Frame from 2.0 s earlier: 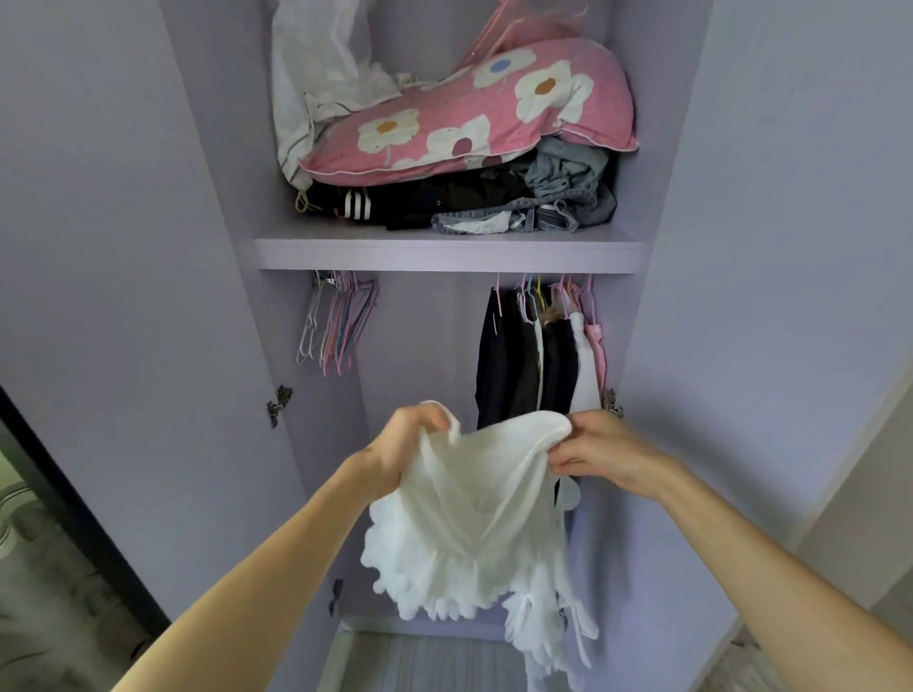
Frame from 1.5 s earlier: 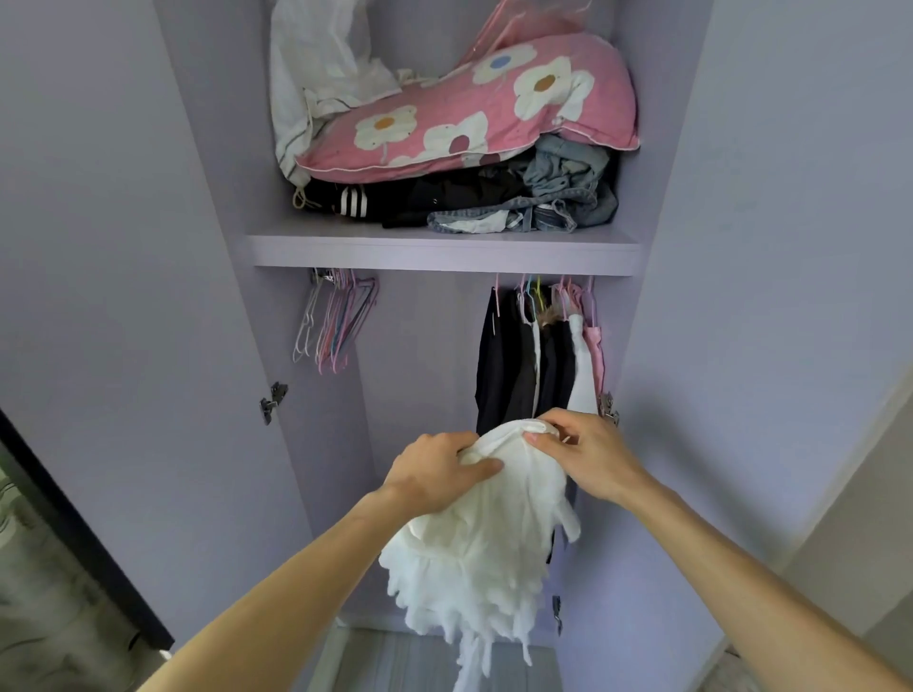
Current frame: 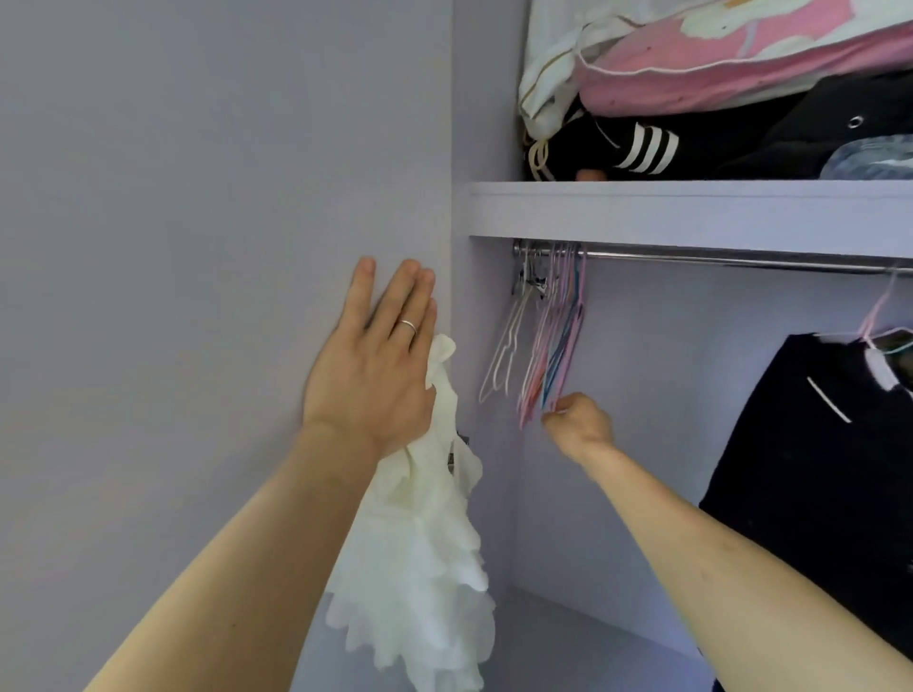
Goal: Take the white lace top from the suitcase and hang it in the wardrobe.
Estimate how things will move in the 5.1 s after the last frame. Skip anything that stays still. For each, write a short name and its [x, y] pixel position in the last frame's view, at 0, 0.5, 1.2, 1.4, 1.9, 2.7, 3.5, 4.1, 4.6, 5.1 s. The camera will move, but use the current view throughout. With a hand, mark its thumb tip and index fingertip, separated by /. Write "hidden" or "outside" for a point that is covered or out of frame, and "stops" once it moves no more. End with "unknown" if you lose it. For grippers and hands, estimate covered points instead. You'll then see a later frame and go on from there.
white ruffled lace top: [417, 535] [406, 533] outside outside hidden hidden outside outside outside outside
pink plastic hanger: [572, 335] [616, 329] outside outside hidden hidden hidden hidden outside outside
left hand: [443, 368]/[442, 282] [396, 386]/[394, 362] [847, 663]/outside outside outside outside outside outside outside outside
right hand: [546, 413]/[557, 413] [622, 359]/[613, 395] unknown

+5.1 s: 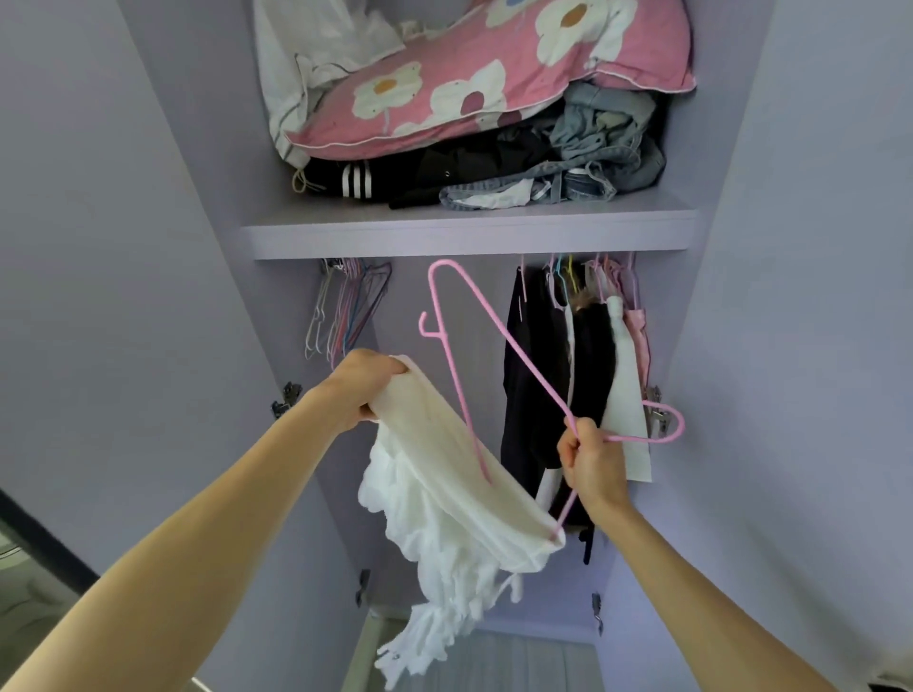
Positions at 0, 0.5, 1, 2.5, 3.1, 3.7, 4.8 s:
white ruffled lace top: [449, 492] [478, 500] [499, 502] [542, 509] [516, 482] [480, 467] [424, 479]
pink plastic hanger: [521, 421] [512, 436] [517, 436] [522, 456] [527, 406] [511, 404] [394, 409]
left hand: [400, 371]/[405, 376] [340, 390]/[365, 387] [336, 407]/[356, 408] [390, 400]/[398, 389] [417, 428]/[401, 433] [317, 442]/[325, 443] [406, 380]/[393, 408]
right hand: [571, 424]/[576, 460] [549, 423]/[568, 449] [526, 413]/[551, 428] [513, 437]/[530, 448] [512, 362]/[546, 400] [513, 365]/[542, 398] [522, 387]/[536, 419]

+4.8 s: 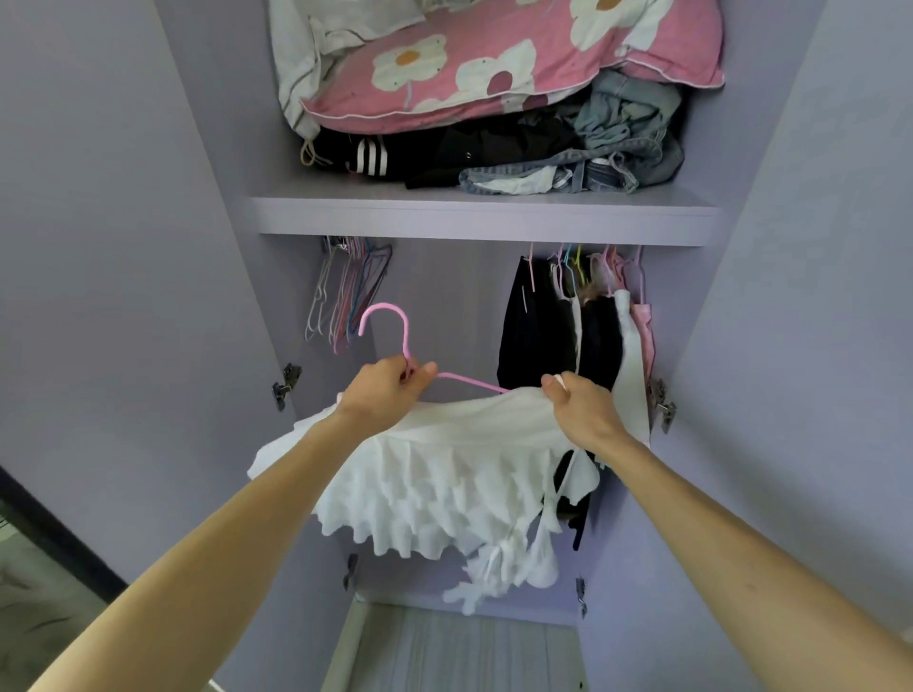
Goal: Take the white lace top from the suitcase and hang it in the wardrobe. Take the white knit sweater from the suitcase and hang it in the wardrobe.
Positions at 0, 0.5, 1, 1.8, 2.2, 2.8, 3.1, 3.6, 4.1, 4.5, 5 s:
white ruffled lace top: [449, 464] [449, 449] [436, 447] [495, 443] [521, 418] [477, 368] [472, 347] [508, 344] [479, 340] [474, 304] [474, 304]
pink plastic hanger: [421, 392] [428, 392] [390, 382] [466, 378] [492, 338] [478, 294] [484, 278] [532, 272] [496, 275] [477, 241] [477, 241]
left hand: [435, 364]/[418, 392] [444, 370]/[434, 392] [400, 354]/[403, 377] [468, 356]/[457, 355] [421, 330]/[421, 273] [426, 240]/[424, 202] [421, 243]/[421, 208] [424, 245]/[420, 208] [429, 254]/[420, 214] [427, 302]/[437, 258] [584, 498]/[616, 465]
right hand: [548, 375]/[562, 408] [491, 352]/[496, 374] [544, 443]/[550, 446] [548, 392]/[554, 412] [543, 385]/[540, 385] [504, 335]/[503, 333] [500, 315]/[498, 320] [536, 308]/[564, 299] [508, 315]/[521, 314] [506, 342]/[519, 336] [641, 552]/[652, 526]

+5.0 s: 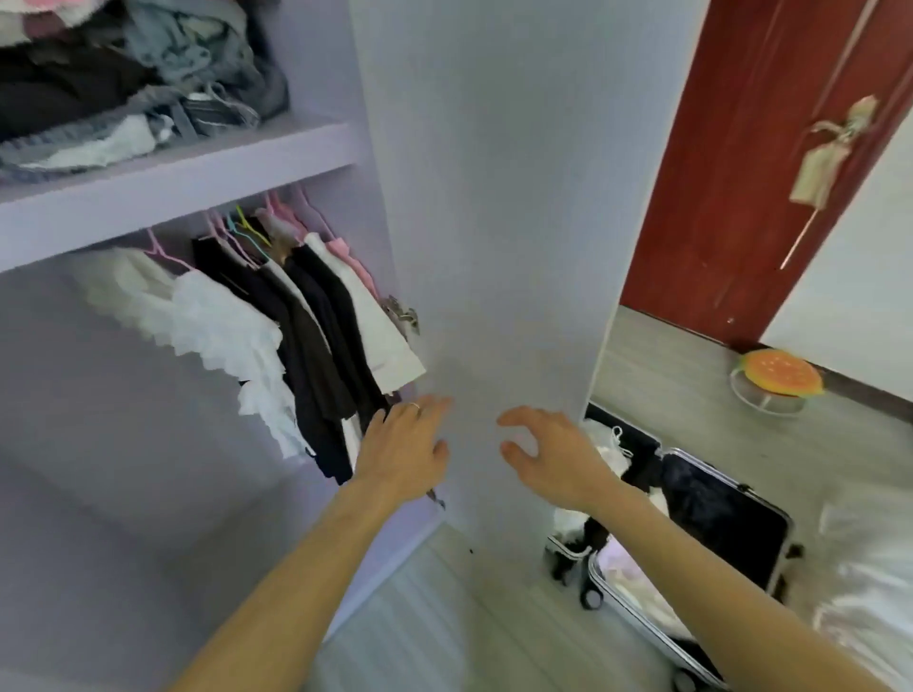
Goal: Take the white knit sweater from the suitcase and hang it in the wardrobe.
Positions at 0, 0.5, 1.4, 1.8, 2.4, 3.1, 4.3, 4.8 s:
white knit sweater: [659, 592] [659, 592] [659, 592] [697, 624] [743, 531] [794, 408] [469, 405] [457, 376]
left hand: [442, 435]/[446, 392] [702, 473]/[705, 448] [667, 555]/[668, 533] [641, 594]/[646, 564] [702, 527]/[695, 520] [787, 389]/[770, 387] [359, 300]/[361, 232] [431, 193]/[430, 195]
right hand: [505, 440]/[498, 417] [822, 491]/[806, 476] [750, 607]/[755, 590] [715, 638]/[708, 612] [774, 529]/[771, 522] [807, 334]/[844, 344] [548, 275]/[554, 239] [539, 280]/[548, 298]

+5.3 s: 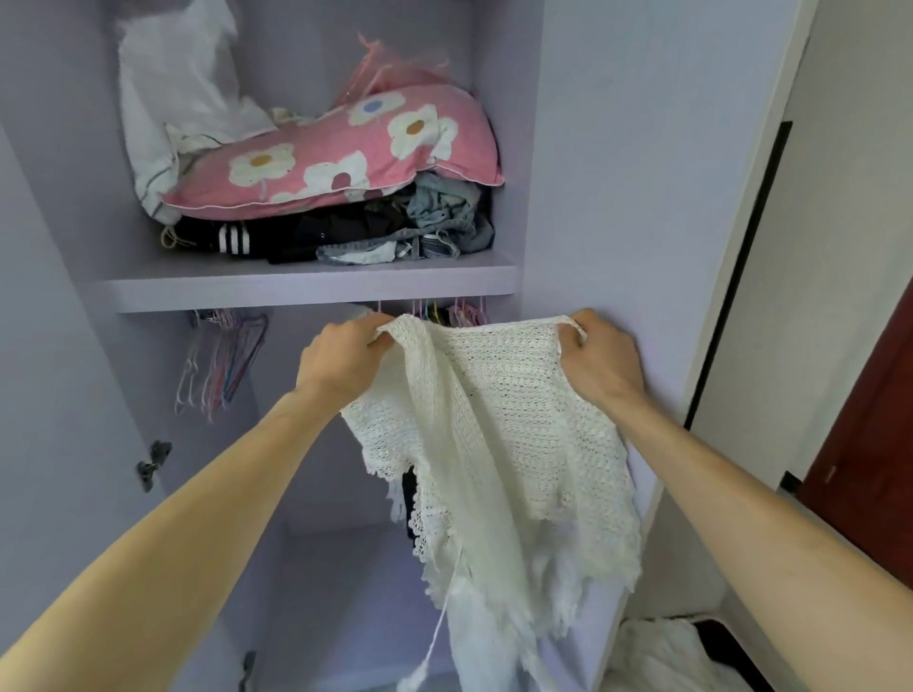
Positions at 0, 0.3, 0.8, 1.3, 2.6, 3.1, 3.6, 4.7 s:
white knit sweater: [492, 449] [473, 472] [465, 431] [456, 462] [416, 510] [396, 528] [389, 574] [285, 572]
left hand: [383, 328]/[391, 323] [429, 313]/[436, 325] [414, 445]/[405, 443] [348, 377]/[359, 395] [297, 401]/[287, 400] [286, 452]/[257, 439] [255, 494]/[250, 502] [305, 456]/[294, 456]
right hand: [566, 320]/[565, 325] [457, 381]/[471, 346] [482, 309]/[481, 308] [533, 380]/[540, 367] [477, 429]/[482, 409] [510, 453]/[504, 446] [493, 465]/[485, 471] [323, 437]/[329, 439]

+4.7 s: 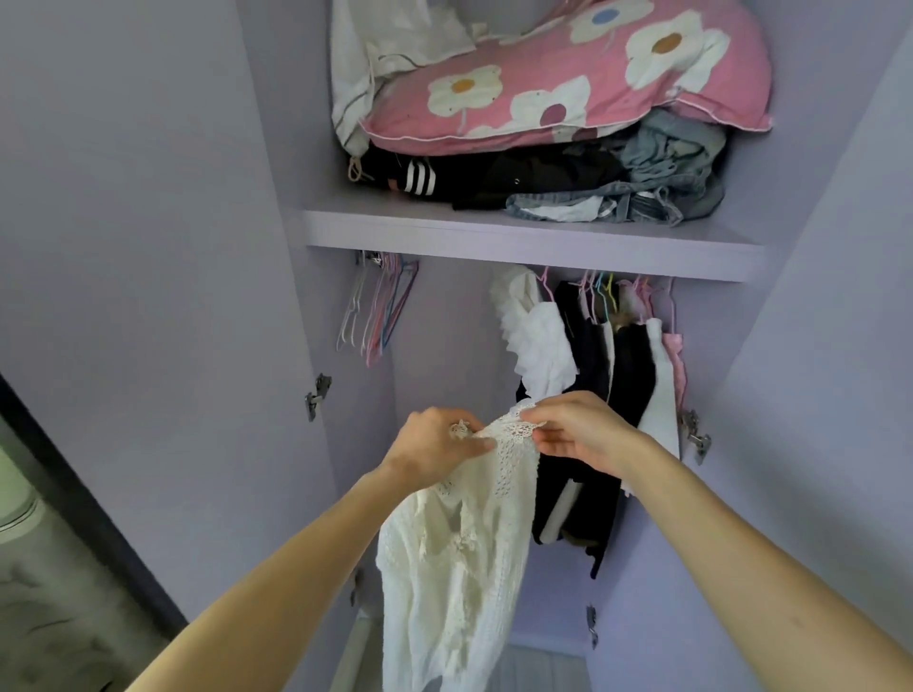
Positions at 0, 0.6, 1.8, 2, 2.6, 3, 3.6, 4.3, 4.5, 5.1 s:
white knit sweater: [459, 549] [355, 424] [290, 434] [322, 444] [522, 633] [571, 624] [589, 565] [697, 593] [683, 557] [682, 564]
blue wire hanger: [401, 300] [401, 300] [421, 308] [453, 343] [572, 480] [708, 518] [741, 519] [722, 486] [751, 476] [794, 460]
left hand: [499, 436]/[483, 432] [313, 364]/[312, 346] [277, 348]/[275, 340] [332, 367]/[326, 383] [522, 458]/[529, 483] [622, 500]/[578, 502] [509, 490]/[489, 487] [585, 528]/[564, 498] [647, 591]/[596, 552] [615, 558]/[608, 570]
right hand: [519, 419]/[520, 421] [416, 340]/[416, 344] [444, 322]/[438, 347] [492, 369]/[494, 391] [607, 531]/[608, 573] [701, 457]/[704, 501] [688, 444]/[697, 458] [683, 468]/[712, 462] [706, 431]/[750, 430] [759, 433]/[803, 431]

